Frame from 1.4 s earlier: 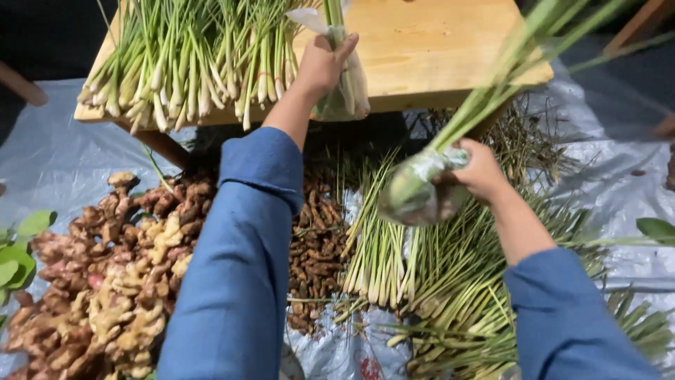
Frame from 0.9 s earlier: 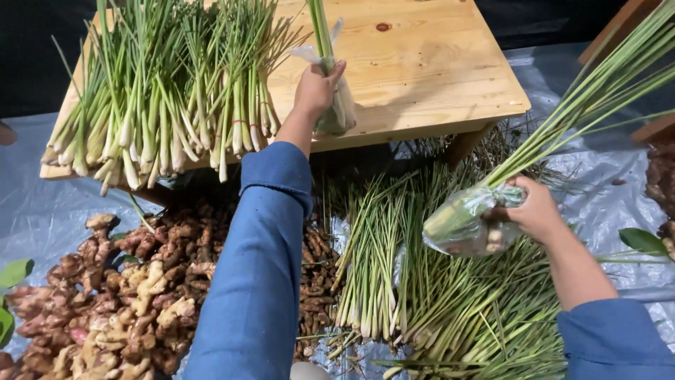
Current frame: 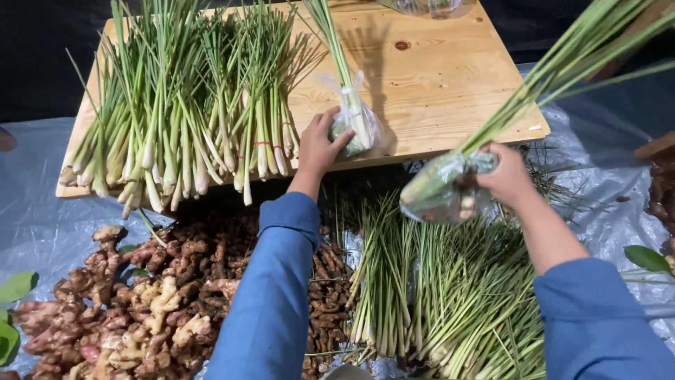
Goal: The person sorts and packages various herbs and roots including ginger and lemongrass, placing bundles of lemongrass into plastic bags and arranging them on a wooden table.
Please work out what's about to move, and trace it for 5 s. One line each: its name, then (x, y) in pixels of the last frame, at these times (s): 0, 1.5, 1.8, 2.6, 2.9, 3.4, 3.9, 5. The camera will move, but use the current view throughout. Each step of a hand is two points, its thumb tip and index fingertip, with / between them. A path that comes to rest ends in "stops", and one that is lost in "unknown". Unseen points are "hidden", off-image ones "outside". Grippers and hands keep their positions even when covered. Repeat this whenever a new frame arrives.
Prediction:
bagged lemongrass bundle with red band: (354, 121) (357, 134) (355, 130) (354, 131) (353, 133) (353, 131) (351, 124) (325, 83)
bagged lemongrass bundle with green leaves: (445, 188) (371, 43) (361, 25) (352, 19) (347, 20) (361, 13) stops
left hand: (354, 132)/(339, 109) (348, 144)/(343, 123) (345, 144)/(338, 120) (344, 143)/(337, 121) (343, 144)/(337, 121) (343, 143)/(337, 120) (344, 136)/(338, 114) (350, 141)/(333, 111)
right hand: (459, 180)/(473, 160) (389, 28)/(384, 5) (381, 9)/outside (373, 15)/outside (368, 10)/outside (368, 42)/outside (356, 141)/(361, 105) (335, 110)/(334, 106)

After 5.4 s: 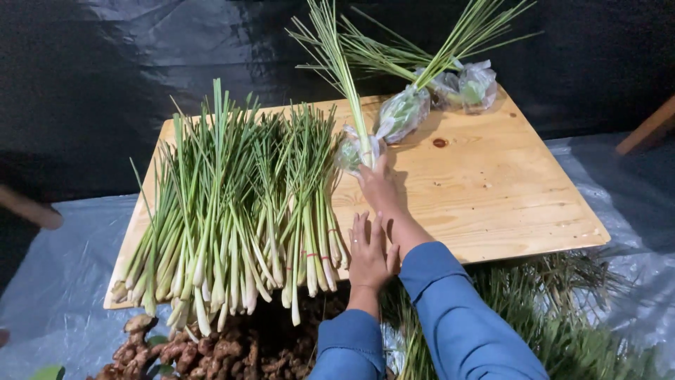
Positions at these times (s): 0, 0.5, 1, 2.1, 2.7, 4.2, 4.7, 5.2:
bagged lemongrass bundle with red band: (361, 150) (352, 136) (352, 135) (347, 142) stops
bagged lemongrass bundle with green leaves: (403, 113) (403, 113) (403, 113) (405, 114) (406, 119) (392, 129) stops
left hand: (398, 246)/(380, 214) (393, 244)/(379, 214) (393, 245)/(379, 214) (391, 243)/(379, 214) (393, 242)/(380, 212) (383, 228)/(380, 214) (372, 246)/(374, 220) (368, 261)/(373, 220)
right hand: (358, 176)/(361, 167) (361, 162)/(352, 145) (357, 164)/(366, 157) (412, 136)/(401, 111) (405, 145)/(401, 131) (438, 238)/(443, 217) outside outside

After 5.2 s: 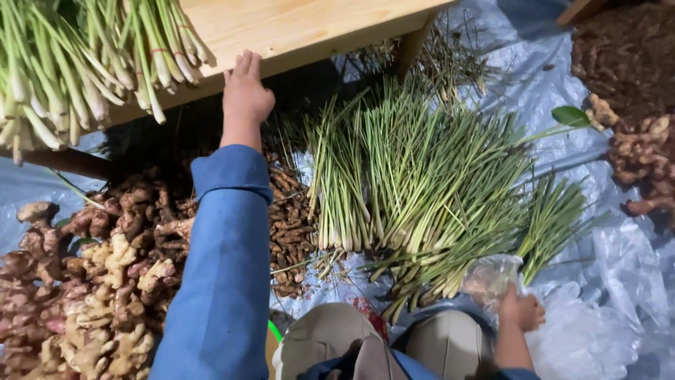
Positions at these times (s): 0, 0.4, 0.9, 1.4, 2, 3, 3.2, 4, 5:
large bag of lemongrass and roots: (491, 280) (491, 280) (486, 269) (485, 278) (525, 259) (268, 26) (252, 20) (269, 27) (275, 34)
small bag of lemongrass and roots: hidden hidden hidden hidden hidden hidden (296, 26) (313, 14) outside
left hand: (257, 94)/(255, 54) (245, 90)/(243, 47) (232, 88)/(236, 58) (248, 87)/(242, 50) (257, 82)/(247, 45) (254, 55)/(239, 13) (282, 68)/(237, 19) (266, 70)/(248, 49) (263, 76)/(253, 56)
right hand: (511, 280)/(529, 299) (488, 267)/(520, 272) (479, 266)/(499, 270) (491, 267)/(525, 281) (549, 250)/(572, 266) (289, 10)/outside (261, 7)/outside (315, 12)/outside (321, 23)/outside

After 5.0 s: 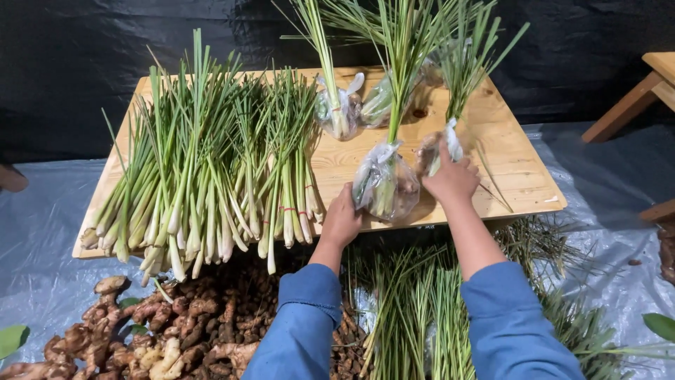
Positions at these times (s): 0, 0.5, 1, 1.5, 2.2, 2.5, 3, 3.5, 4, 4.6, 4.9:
large bag of lemongrass and roots: (386, 185) (383, 183) (382, 181) (384, 184) (386, 185) (385, 183) (385, 178) (422, 165) (474, 112) (459, 104) (457, 95)
small bag of lemongrass and roots: (440, 153) (429, 115) (424, 107) (424, 112) (429, 100) stops
left hand: (360, 208)/(355, 188) (362, 210)/(356, 189) (360, 210)/(357, 191) (360, 210)/(354, 191) (361, 212)/(355, 192) (360, 211)/(355, 191) (362, 214)/(360, 192) (376, 220)/(365, 179) stops
right hand: (422, 171)/(441, 141) (430, 137)/(440, 123) (419, 134)/(428, 105) (421, 147)/(436, 111) (426, 142)/(436, 131) (424, 142)/(439, 125) (359, 208)/(409, 162) (417, 188)/(444, 154) (471, 132)/(494, 109) (462, 134)/(481, 104) (461, 129)/(478, 104)

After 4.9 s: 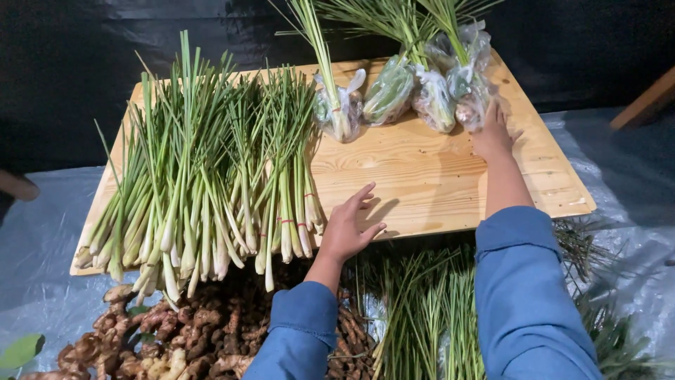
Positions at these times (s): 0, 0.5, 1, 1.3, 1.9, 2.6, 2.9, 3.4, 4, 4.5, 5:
left hand: (384, 229)/(373, 186) (385, 230)/(374, 186) (385, 226)/(375, 182) (384, 222)/(374, 181) (369, 241)/(370, 204) (332, 346)/(349, 315) outside/(330, 379) outside outside outside outside
right hand: (477, 127)/(495, 100) (467, 124)/(483, 111) (456, 130)/(477, 114) (426, 195)/(431, 180) outside outside outside outside outside outside outside

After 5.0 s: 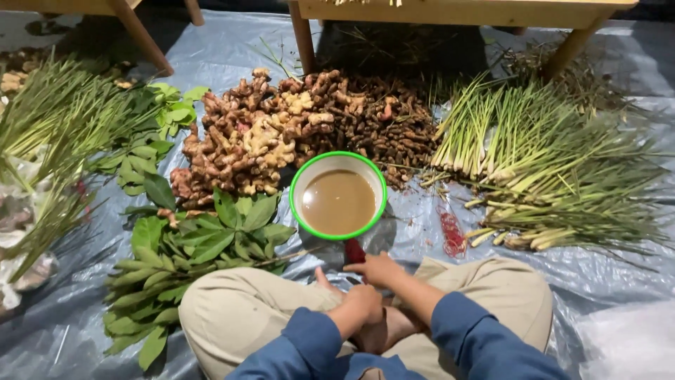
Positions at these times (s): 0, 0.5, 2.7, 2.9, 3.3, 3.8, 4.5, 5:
green-rimmed bowl of muddy water: (339, 195) (339, 195) (339, 195) (339, 195) (337, 197) (352, 203) (369, 206) (372, 207)
left hand: (376, 308)/(369, 306) (362, 303)/(356, 308) unknown
right hand: (364, 281)/(348, 270) (363, 285)/(358, 280) (379, 233)/(384, 226) (367, 235)/(367, 221) (363, 240)/(363, 230) (376, 249)/(381, 242) (377, 259)/(383, 251) (380, 257)/(386, 254)

